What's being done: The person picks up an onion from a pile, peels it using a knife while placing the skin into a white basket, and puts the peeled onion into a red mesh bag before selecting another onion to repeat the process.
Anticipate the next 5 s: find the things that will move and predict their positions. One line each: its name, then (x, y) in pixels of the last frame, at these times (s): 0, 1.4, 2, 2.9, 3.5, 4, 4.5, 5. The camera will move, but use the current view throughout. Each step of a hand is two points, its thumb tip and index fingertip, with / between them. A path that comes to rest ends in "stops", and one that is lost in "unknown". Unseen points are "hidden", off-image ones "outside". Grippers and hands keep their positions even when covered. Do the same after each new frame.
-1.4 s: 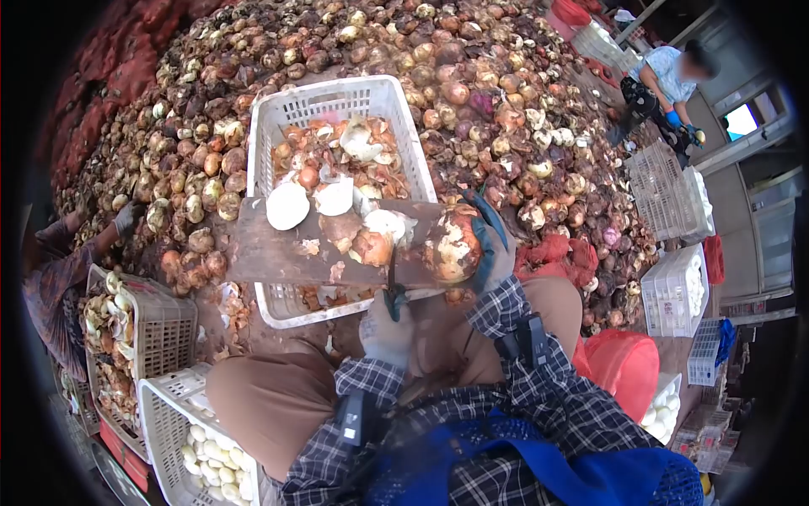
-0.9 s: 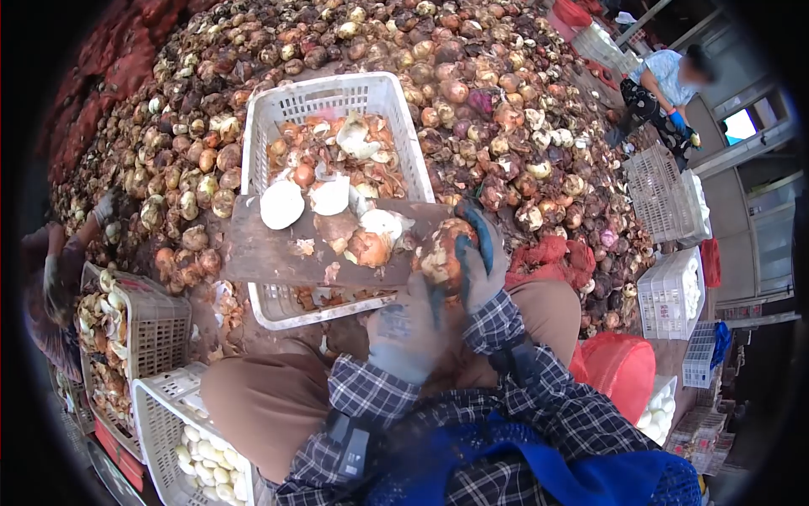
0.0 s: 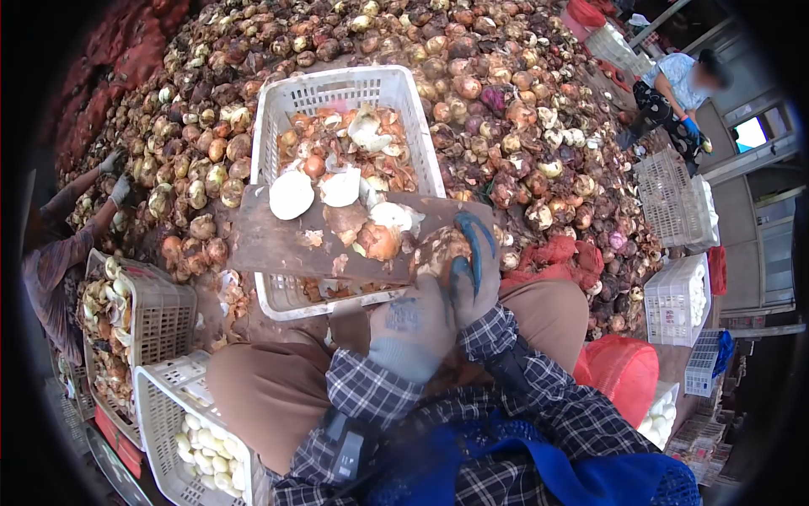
large onion: (441, 257) (402, 246) (414, 245) (440, 226) (447, 221) (412, 257) (439, 240) (410, 243)
wooden-handled knife: hidden hidden (406, 271) (434, 262) (369, 257) (369, 242) (423, 310) (389, 287)
left hand: (447, 310)/(422, 290) (406, 313)/(380, 289) (418, 301)/(387, 279) (438, 296)/(413, 278) (378, 276)/(360, 262) (385, 241)/(378, 233) (403, 266)/(420, 267) (399, 286)/(390, 276)
right hand: (458, 261)/(472, 221) (392, 233)/(396, 199) (396, 201)/(390, 195) (439, 187)/(430, 188) (447, 178)/(431, 189) (410, 282)/(395, 215) (464, 211)/(462, 197) (439, 213)/(438, 196)

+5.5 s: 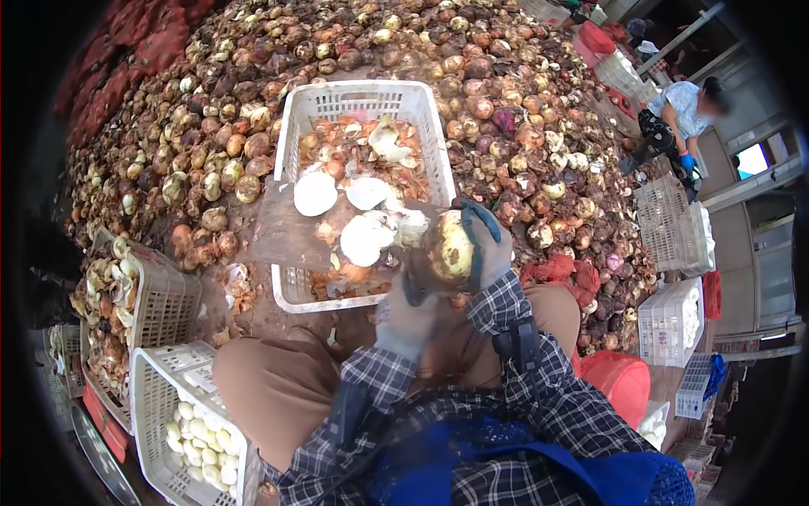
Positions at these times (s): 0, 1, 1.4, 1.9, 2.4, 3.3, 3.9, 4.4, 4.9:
wooden-handled knife: (410, 276) hidden hidden hidden (406, 246) hidden hidden (427, 285) (422, 282)
left hand: (427, 291)/(410, 271) (447, 295)/(421, 275) (451, 298)/(433, 283) (442, 291)/(418, 271) (408, 266)/(392, 254) (444, 301)/(419, 279) (447, 308)/(427, 288) (437, 315)/(420, 289) (426, 313)/(407, 286)
right hand: (468, 218)/(461, 205) (464, 228)/(472, 208) (465, 215)/(466, 197) (458, 202)/(453, 198) (455, 201)/(443, 202) (457, 229)/(458, 211) (458, 227)/(458, 212) (469, 216)/(463, 207) (470, 211)/(466, 204)

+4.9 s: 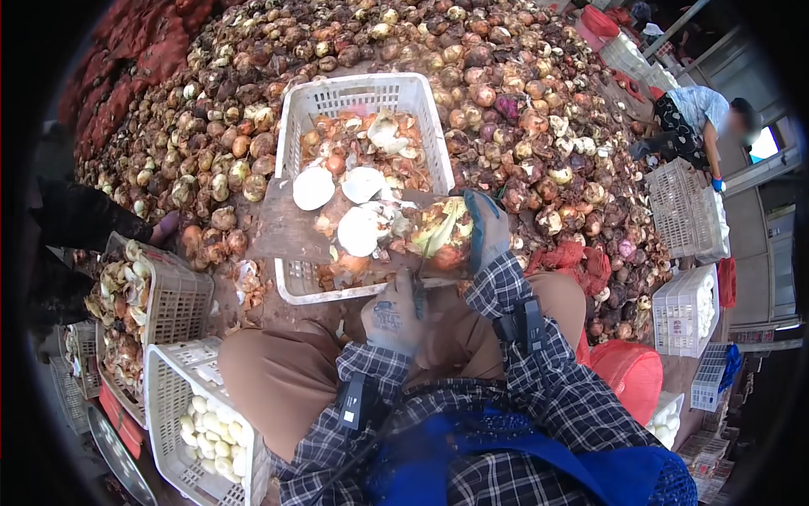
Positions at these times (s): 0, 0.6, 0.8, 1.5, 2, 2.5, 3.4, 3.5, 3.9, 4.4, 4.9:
large onion: (445, 234) (447, 233) (447, 233) (448, 232) (432, 239) (435, 238) (428, 242) (424, 245) (426, 241) (422, 249) (418, 239)
wooden-handled knife: (418, 271) (426, 271) (420, 271) (423, 272) (376, 241) (423, 255) (407, 244) (397, 248) (386, 255) (379, 258) (382, 271)
left hand: (422, 302)/(403, 275) (427, 307)/(409, 276) (424, 305)/(402, 276) (421, 307)/(404, 276) (390, 263)/(382, 250) (421, 297)/(400, 273) (416, 278)/(395, 265) (406, 278)/(387, 268) (396, 273)/(391, 261) (392, 275)/(396, 270) (386, 292)/(388, 291)
right hand: (463, 197)/(460, 191) (470, 194)/(462, 191) (472, 193)/(461, 192) (464, 202)/(460, 191) (443, 210)/(439, 198) (452, 207)/(449, 195) (442, 223)/(440, 202) (442, 224)/(440, 203) (452, 220)/(450, 205) (429, 249)/(451, 215) (419, 248)/(445, 205)

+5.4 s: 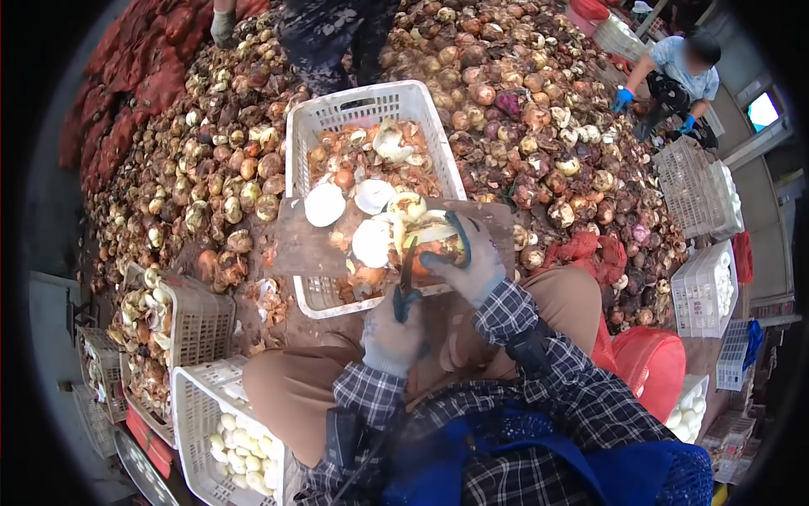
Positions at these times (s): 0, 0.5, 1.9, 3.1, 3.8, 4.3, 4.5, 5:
large onion: (432, 247) (430, 243) (424, 230) (421, 245) (423, 251) (421, 261) stops
wooden-handled knife: (406, 276) (417, 294) (413, 281) (401, 297) (395, 308) (388, 329) (392, 329) (394, 314)
left hand: (416, 301)/(409, 294) (422, 321)/(423, 313) (424, 308)/(411, 292) (408, 324)/(405, 311) (399, 324)/(407, 320) (392, 353)/(394, 338) (391, 349)/(396, 335) (396, 336)/(394, 316)
right hand: (429, 260)/(454, 213) (426, 252)/(450, 210) (437, 220)/(441, 209) (417, 266)/(436, 211) (416, 283)/(441, 217) (426, 299)/(441, 223) (429, 300)/(439, 222) (421, 295)/(442, 225)

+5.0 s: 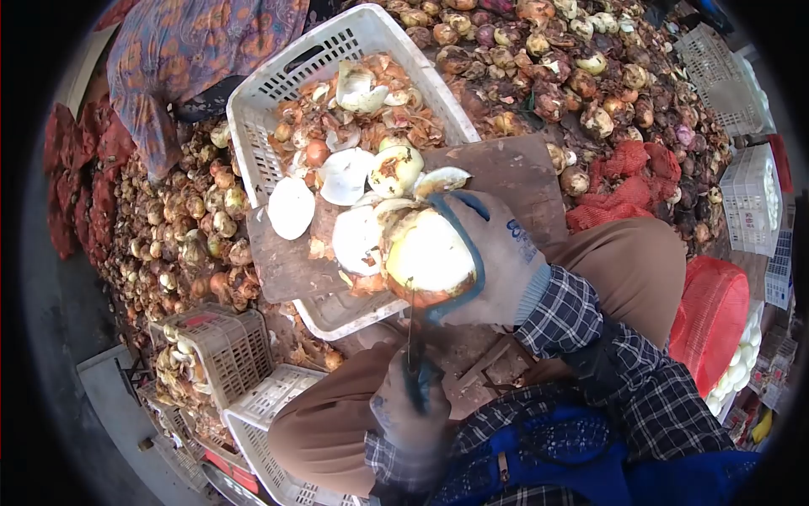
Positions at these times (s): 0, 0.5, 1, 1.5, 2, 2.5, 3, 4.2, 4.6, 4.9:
large onion: (429, 257) (424, 250) (425, 246) (418, 234) (398, 239) (405, 230) (440, 210) (511, 214) (482, 251) (464, 262)
wooden-handled knife: (413, 339) (405, 321) (400, 312) (402, 308) (403, 291) (378, 274) (385, 260) (469, 273) (415, 257) (404, 276)
left hand: (422, 368)/(415, 341) (430, 354)/(413, 329) (427, 349)/(409, 322) (423, 343)/(413, 313) (422, 326)/(381, 307) (391, 299)/(373, 289) (410, 289)/(391, 272) (481, 294)/(466, 275) (440, 282)/(437, 261) (438, 309)/(428, 283)
right hand: (443, 307)/(450, 197) (434, 303)/(449, 205) (431, 300)/(449, 200) (426, 247)/(437, 184) (403, 252)/(387, 196) (405, 247)/(387, 194) (477, 198)/(450, 149) (536, 189)/(527, 154) (510, 248)/(494, 182) (463, 307)/(492, 205)

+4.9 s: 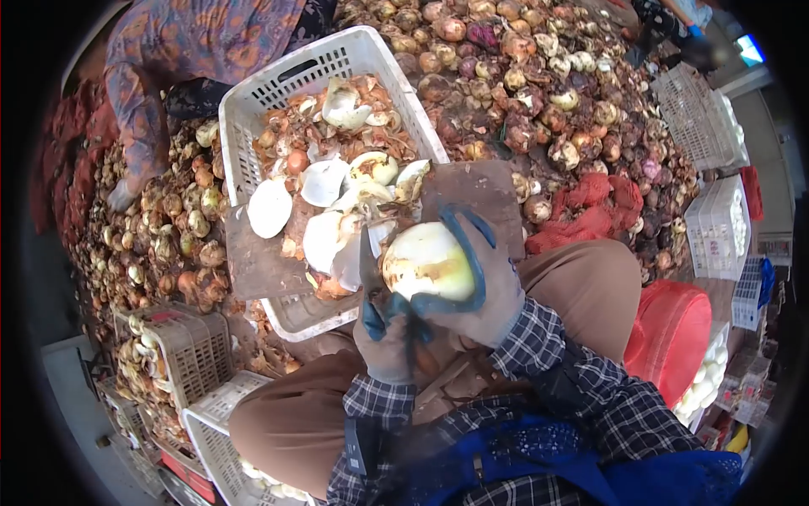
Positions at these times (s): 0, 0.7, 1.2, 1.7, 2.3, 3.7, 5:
large onion: (427, 266) (433, 258) (447, 240) (450, 231) (451, 229) (445, 221) (467, 200)
wooden-handled knife: (370, 278) (364, 284) (387, 258) (429, 299) (431, 292) (448, 257) (324, 229)
left hand: (401, 310)/(392, 287) (402, 312)/(390, 294) (418, 297)/(400, 273) (446, 328)/(429, 294) (447, 323)/(440, 288) (459, 291)/(449, 260) (371, 243)/(352, 212)
right hand: (424, 307)/(455, 216) (432, 312)/(460, 212) (450, 267)/(476, 195) (453, 257)/(478, 189) (447, 263)/(476, 189) (451, 240)/(472, 186) (481, 203)/(485, 166)

